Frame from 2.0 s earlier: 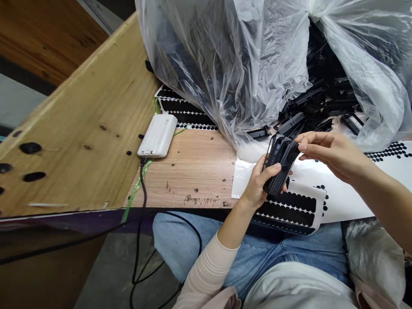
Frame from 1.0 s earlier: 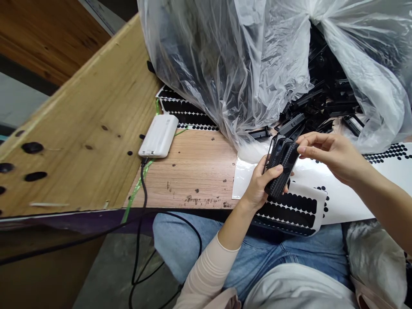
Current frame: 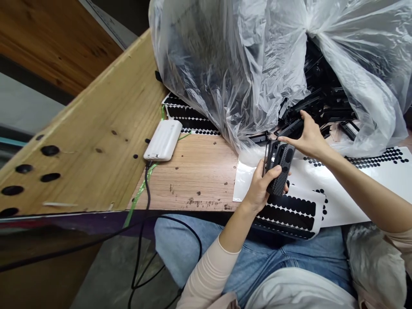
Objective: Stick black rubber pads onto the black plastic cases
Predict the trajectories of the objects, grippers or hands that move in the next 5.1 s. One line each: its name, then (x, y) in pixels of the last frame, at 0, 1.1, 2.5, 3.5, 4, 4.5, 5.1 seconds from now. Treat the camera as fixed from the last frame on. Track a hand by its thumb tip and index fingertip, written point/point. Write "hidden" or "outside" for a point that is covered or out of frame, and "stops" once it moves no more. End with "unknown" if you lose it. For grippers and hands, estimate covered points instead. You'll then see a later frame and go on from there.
stack of black plastic cases: (278, 167) (263, 159) (267, 161) (266, 160) (268, 158) stops
black plastic case: (291, 129) (276, 165) (278, 168) (277, 166) (278, 168) stops
black rubber strip pad: hidden hidden hidden hidden (296, 167) (286, 155) (286, 155)
left hand: (283, 165)/(277, 163) (272, 163)/(268, 152) (273, 165)/(267, 151) (273, 162)/(270, 154) (273, 164)/(271, 153) stops
right hand: (276, 139)/(299, 111) (290, 149)/(290, 153) (276, 168)/(285, 170) (289, 190)/(290, 192) (298, 167)/(300, 169) (289, 154)/(293, 157) (289, 153)/(292, 158)

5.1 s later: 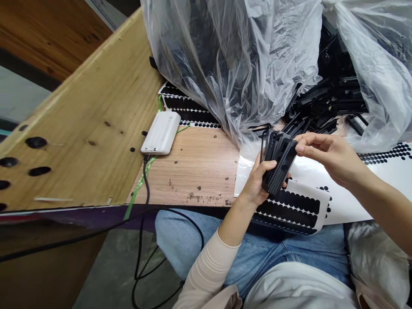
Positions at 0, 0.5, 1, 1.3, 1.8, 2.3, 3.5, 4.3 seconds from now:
stack of black plastic cases: (273, 155) (272, 155) (273, 155) (272, 155) (273, 155) (274, 157) (287, 159) outside
left hand: (278, 161)/(273, 145) (278, 162)/(274, 146) (279, 162)/(273, 145) (278, 162)/(274, 150) (279, 162)/(275, 152) (279, 164)/(276, 148) (282, 162)/(277, 151) (306, 166)/(292, 155)
right hand: (294, 148)/(297, 153) (295, 148)/(298, 152) (295, 148)/(299, 153) (294, 149)/(297, 152) (294, 149)/(295, 150) (298, 151)/(296, 151) (289, 148)/(289, 133) unknown

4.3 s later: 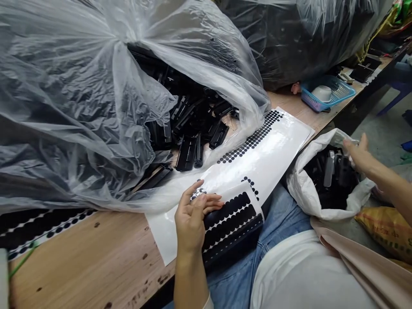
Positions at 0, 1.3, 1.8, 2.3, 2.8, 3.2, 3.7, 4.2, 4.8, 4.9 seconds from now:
black plastic case: hidden (187, 206) (181, 203) (188, 201) (189, 201) (190, 201) (191, 201) (192, 202) (177, 210) (174, 212)
round black rubber pad: hidden hidden hidden (200, 193) (185, 201) (183, 201) (183, 204) hidden hidden hidden
left hand: (206, 191)/(202, 182) (169, 208)/(204, 189) (168, 204)/(196, 189) (175, 202)/(205, 199) (175, 203)/(207, 199) (175, 202)/(208, 196) (176, 203)/(208, 198) (178, 202)/(208, 202) (154, 206)/(176, 203) (153, 206)/(177, 202)

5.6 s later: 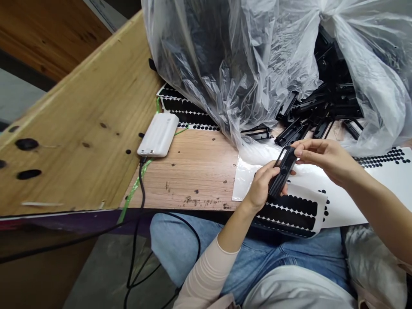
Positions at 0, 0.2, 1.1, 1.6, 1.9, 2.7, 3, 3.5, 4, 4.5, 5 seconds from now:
black plastic case: (281, 173) (282, 173) (282, 172) (283, 174) (283, 173) (274, 162) (265, 163) (264, 157) (266, 160) (270, 163) (269, 163)
black plastic case: hidden hidden (295, 137) (295, 137) (295, 137) (292, 159) (272, 160) (267, 164) (275, 162) (278, 165) (277, 165)
left hand: (281, 167)/(288, 169) (282, 167)/(289, 170) (284, 168)/(290, 169) (292, 172)/(291, 170) (292, 171)/(288, 172) (276, 159)/(277, 161) (278, 165)/(271, 154) (268, 170)/(268, 156) (274, 158)/(273, 154) (273, 159)/(275, 159) (273, 159)/(273, 159)
right hand: (292, 154)/(294, 158) (292, 154)/(295, 157) (293, 155)/(294, 157) (294, 159)/(293, 141) (298, 141)/(295, 138) (316, 144)/(313, 165) (297, 161)/(292, 174) (311, 171)/(309, 172) (318, 165)/(319, 168) (287, 168)/(291, 170) (279, 166)/(284, 167)

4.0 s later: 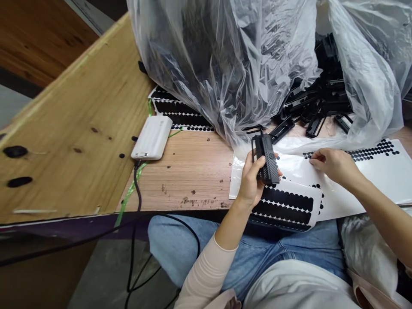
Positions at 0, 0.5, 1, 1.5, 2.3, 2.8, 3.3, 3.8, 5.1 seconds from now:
black plastic case: (259, 158) (264, 160) (263, 160) (262, 160) (263, 160) (256, 159) (267, 162) stops
black plastic case: (268, 160) (271, 162) (271, 162) (270, 162) (271, 163) (263, 161) (275, 167) stops
left hand: (267, 156)/(267, 151) (266, 156)/(269, 157) (267, 156)/(267, 156) (267, 156)/(267, 156) (268, 157)/(268, 157) (259, 155)/(265, 156) (276, 165)/(273, 161) stops
right hand: (312, 161)/(313, 164) (279, 164)/(284, 167) (271, 163)/(277, 164) (269, 161)/(277, 164) (273, 159)/(281, 159) (278, 184)/(278, 189) (284, 145)/(287, 150) (280, 148)/(283, 151) (281, 150)/(280, 139)

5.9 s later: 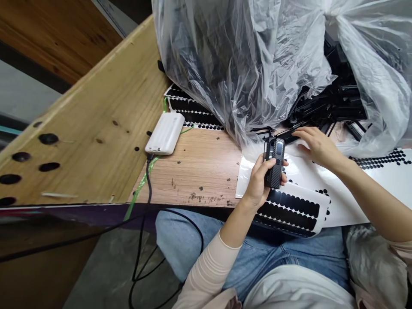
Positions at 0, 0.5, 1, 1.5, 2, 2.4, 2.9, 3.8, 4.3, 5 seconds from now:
black plastic case: (269, 161) (266, 160) (265, 159) (261, 157) (263, 158) (263, 157) (264, 158) (262, 158) (269, 160) (269, 160)
black plastic case: (277, 163) (275, 161) (271, 161) (267, 159) (270, 161) (271, 162) (271, 163) (267, 161) (275, 164) (274, 164)
black plastic case: (291, 134) (298, 143) (279, 165) (273, 163) (277, 165) (278, 166) (278, 167) (273, 164) (282, 170) (281, 171)
black rubber strip pad: hidden hidden hidden hidden hidden hidden hidden (286, 177) (291, 153) (289, 155)
left hand: (277, 158)/(277, 158) (273, 157)/(274, 156) (285, 161)/(272, 154) (275, 155)/(268, 154) (276, 156)/(269, 154) (278, 158)/(270, 154) (280, 158)/(270, 154) (269, 154)/(268, 155) (279, 161)/(275, 155) (279, 160)/(274, 156)
right hand: (299, 142)/(291, 140) (303, 151)/(304, 157) (295, 163)/(297, 165) (289, 160)/(287, 166) (286, 164)/(290, 168) (280, 169)/(285, 168) (278, 168)/(285, 170) (290, 175)/(292, 179) (295, 151)/(299, 155) (292, 152)/(296, 157)

